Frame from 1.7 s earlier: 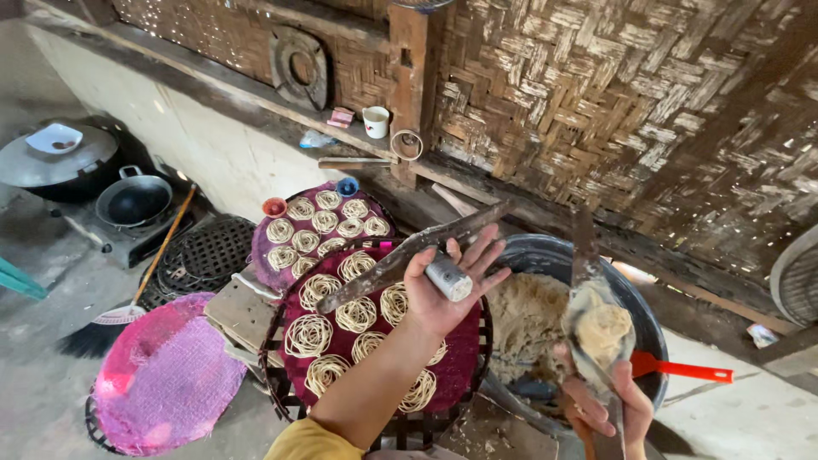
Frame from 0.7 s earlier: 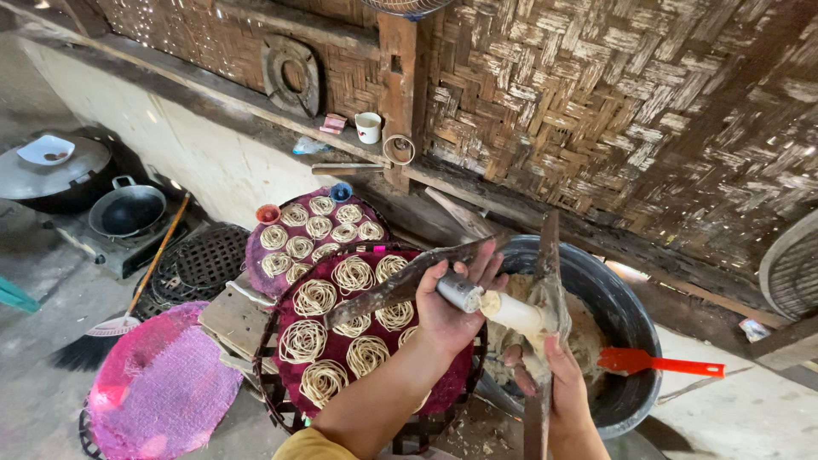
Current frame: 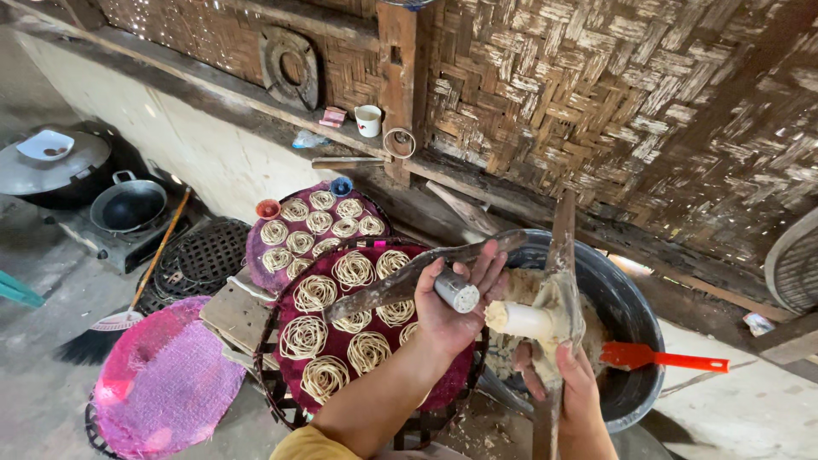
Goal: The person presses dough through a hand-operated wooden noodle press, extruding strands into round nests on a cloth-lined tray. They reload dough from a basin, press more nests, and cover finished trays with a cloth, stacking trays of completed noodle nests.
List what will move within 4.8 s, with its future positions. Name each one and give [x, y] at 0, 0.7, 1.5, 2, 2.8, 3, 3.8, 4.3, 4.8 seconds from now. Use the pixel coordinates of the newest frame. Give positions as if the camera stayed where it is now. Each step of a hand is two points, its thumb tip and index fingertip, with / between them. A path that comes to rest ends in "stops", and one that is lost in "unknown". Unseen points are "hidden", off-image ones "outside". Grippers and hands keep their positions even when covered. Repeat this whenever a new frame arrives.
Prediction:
dark wooden press half with metal barrel: [428, 272] [443, 290] [468, 332] [472, 324] [484, 301] [472, 281] [468, 305] [474, 288] [454, 247]
wooden press half with white plunger: [556, 323] [595, 328] [510, 327] [540, 318] [515, 290] [508, 275] [500, 305] [511, 298] [493, 275]
left hand: [441, 261]/[455, 271] [469, 309]/[464, 276] [473, 347]/[479, 316] [433, 269]/[479, 195] [388, 174]/[425, 180] [378, 157]/[415, 168] [389, 184]/[420, 199] [408, 173]/[451, 184] [475, 295]/[470, 254]
right hand: [572, 342]/[532, 318] [610, 356]/[591, 309] [485, 407]/[529, 331] [583, 390]/[505, 372] [573, 326]/[550, 331] [574, 327]/[557, 328] [559, 362]/[542, 358] [565, 355]/[544, 345] [547, 348]/[512, 327]

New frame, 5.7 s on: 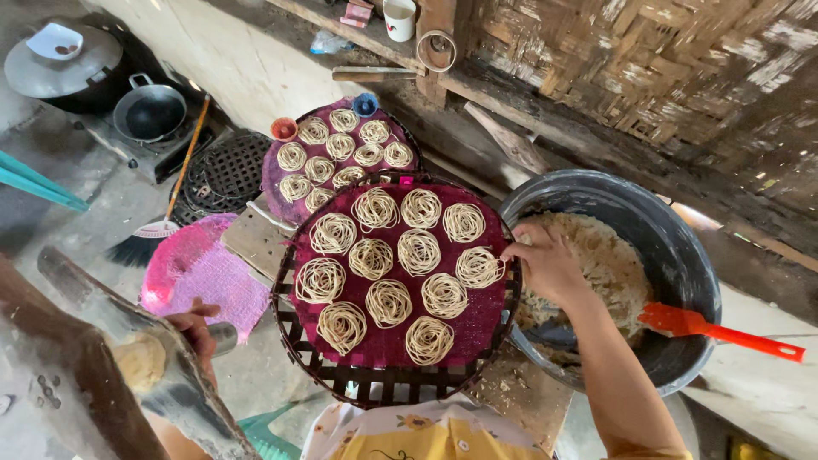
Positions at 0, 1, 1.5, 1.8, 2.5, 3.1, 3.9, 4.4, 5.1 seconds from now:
dark wooden press half with metal barrel: [160, 364] [171, 365] [167, 373] [206, 360] [491, 280] hidden hidden hidden hidden
wooden press half with white plunger: [58, 390] [83, 382] [89, 404] [131, 391] [581, 275] hidden hidden hidden hidden
round purple mesh cloth: [217, 284] [217, 284] [217, 284] [217, 284] [217, 284] [217, 284] [217, 284] [166, 230] [340, 125]
left hand: [174, 328]/[168, 318] [178, 331]/[167, 310] [182, 338]/[168, 311] [226, 340]/[210, 307] [412, 316]/[419, 233] [190, 298]/[182, 288] [254, 307]/[245, 295] [127, 252]/[133, 233] [331, 244]/[362, 219]
right hand: [527, 263]/[505, 259] [510, 256]/[486, 246] [560, 252]/[557, 238] [596, 298]/[608, 280] [533, 395]/[494, 321] unknown

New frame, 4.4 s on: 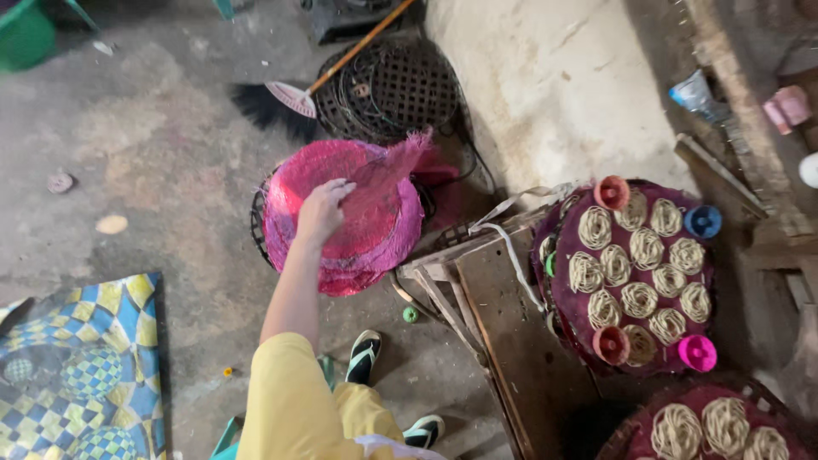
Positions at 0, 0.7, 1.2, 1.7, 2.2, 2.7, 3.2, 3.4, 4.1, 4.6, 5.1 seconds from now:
round purple mesh cloth: [377, 179] outside outside outside outside stops
left hand: [344, 195]/[361, 178] outside outside outside outside outside outside outside outside outside outside

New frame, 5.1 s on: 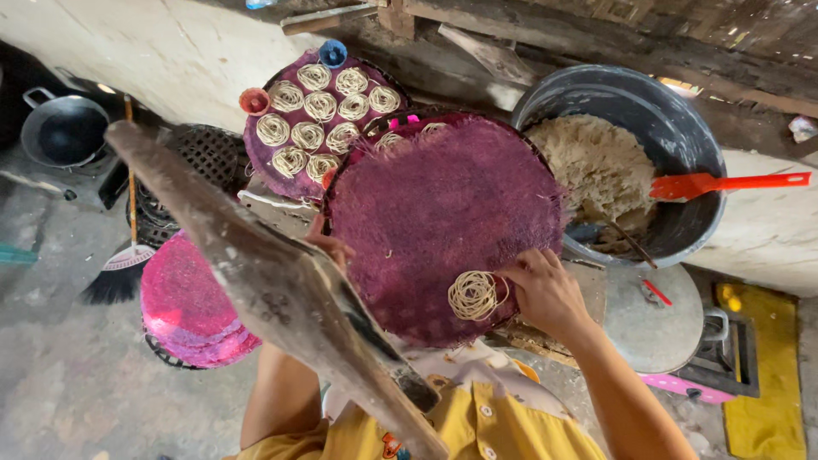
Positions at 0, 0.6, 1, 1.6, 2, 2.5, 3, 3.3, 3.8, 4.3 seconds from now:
dark wooden press half with metal barrel: [351, 307] [307, 313] [404, 227] [430, 268] [409, 272] [395, 281] [440, 258] [459, 247] [456, 222] [457, 223]
wooden press half with white plunger: [275, 294] [237, 328] [460, 244] [471, 263] [465, 278] [456, 291] [488, 264] [505, 245] [501, 226] [508, 236]
left hand: [337, 286]/[335, 255] [338, 296]/[314, 293] [439, 270]/[430, 222] [310, 151]/[363, 120] [264, 164]/[319, 138] [265, 186]/[314, 158] [335, 148]/[383, 130] [327, 95]/[390, 70] [349, 98]/[399, 80] [349, 103]/[394, 100]
right hand: [516, 284]/[500, 273] [504, 285]/[486, 271] [523, 317]/[499, 309] [539, 290]/[525, 308] [549, 305]/[545, 317] [530, 320]/[521, 316] [558, 310]/[548, 310] [578, 273]/[553, 296] [552, 243]/[559, 279] [565, 269]/[570, 289]

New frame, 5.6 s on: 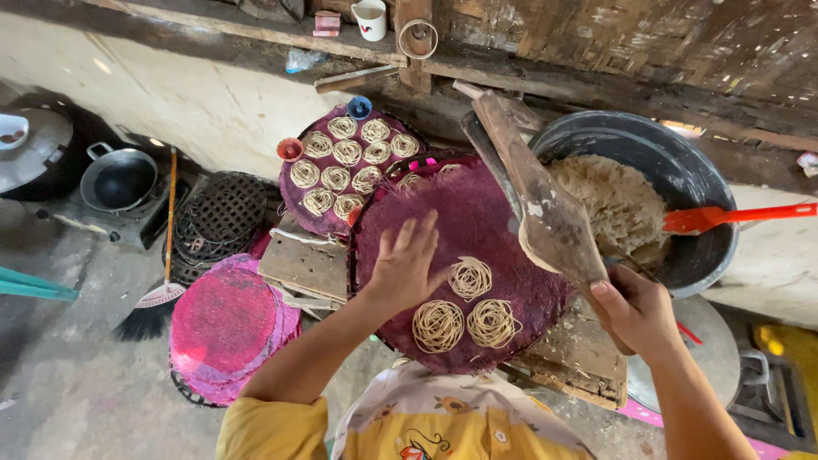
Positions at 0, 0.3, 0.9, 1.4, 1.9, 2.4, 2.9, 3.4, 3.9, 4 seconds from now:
dark wooden press half with metal barrel: [505, 185] [481, 133] [656, 256] [584, 205] [543, 281] [534, 286] [532, 290] [530, 293] [525, 275] [524, 269]
wooden press half with white plunger: [556, 224] [518, 181] [731, 289] [802, 213] [643, 288] [609, 289] [600, 289] [597, 290] [592, 284] [585, 286]
wooden-handled dough knife: [635, 266] [635, 266] [635, 266] [635, 266] [684, 264] [701, 241] [681, 254] [637, 273] [630, 278] [646, 263]
scooped lump of beige dough: hidden hidden hidden hidden hidden hidden hidden hidden [589, 274] [589, 253]
left hand: [456, 268]/[438, 226] [515, 201]/[494, 180] [581, 269]/[591, 259] [651, 217]/[664, 193] [587, 297]/[582, 249] [518, 246]/[557, 259] [511, 241]/[558, 262] [506, 242]/[554, 262] [511, 238]/[543, 249] [512, 237]/[537, 243]
right hand: [594, 281]/[589, 286] [551, 232]/[557, 224] [730, 263]/[747, 253] outside [649, 261]/[654, 262] [697, 245]/[694, 247] [683, 262]/[679, 262] [635, 282]/[632, 285] [642, 275]/[640, 277] [679, 262]/[672, 261]

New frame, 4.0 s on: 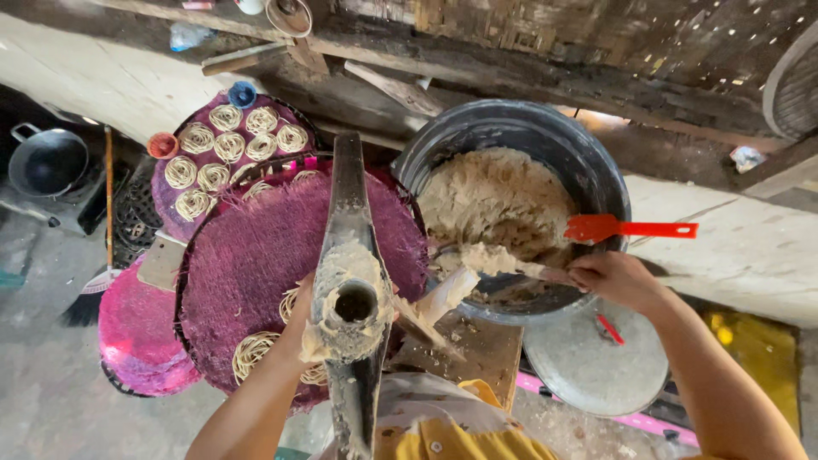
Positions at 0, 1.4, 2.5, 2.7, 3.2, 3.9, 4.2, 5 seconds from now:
dark wooden press half with metal barrel: [353, 302] [454, 227] [445, 218] [475, 238] [471, 238] [479, 236] [457, 215] [489, 200]
wooden press half with white plunger: [422, 319] [464, 290] [469, 301] [461, 291] [465, 303] [462, 294] [456, 284] [491, 273]
wooden-handled dough knife: [543, 272] [615, 216] [578, 238] [608, 245] [593, 253] [612, 241] [617, 229] [564, 251]
scooped lump of beige dough: [486, 259] [456, 233] [460, 210] [484, 233] [475, 234] [485, 231] [461, 204] [498, 198]
left hand: [341, 265]/[374, 270] [458, 240]/[453, 216] [434, 180]/[463, 176] [471, 248]/[465, 218] [470, 247]/[468, 223] [469, 246]/[460, 227] [462, 223]/[463, 197] [488, 212]/[477, 183]
right hand: [573, 274]/[570, 271] [652, 238]/[684, 225] [603, 255]/[622, 221] [627, 258]/[636, 220] [534, 267]/[513, 245] [543, 264]/[524, 244] [611, 241]/[619, 218] [563, 260]/[578, 251]

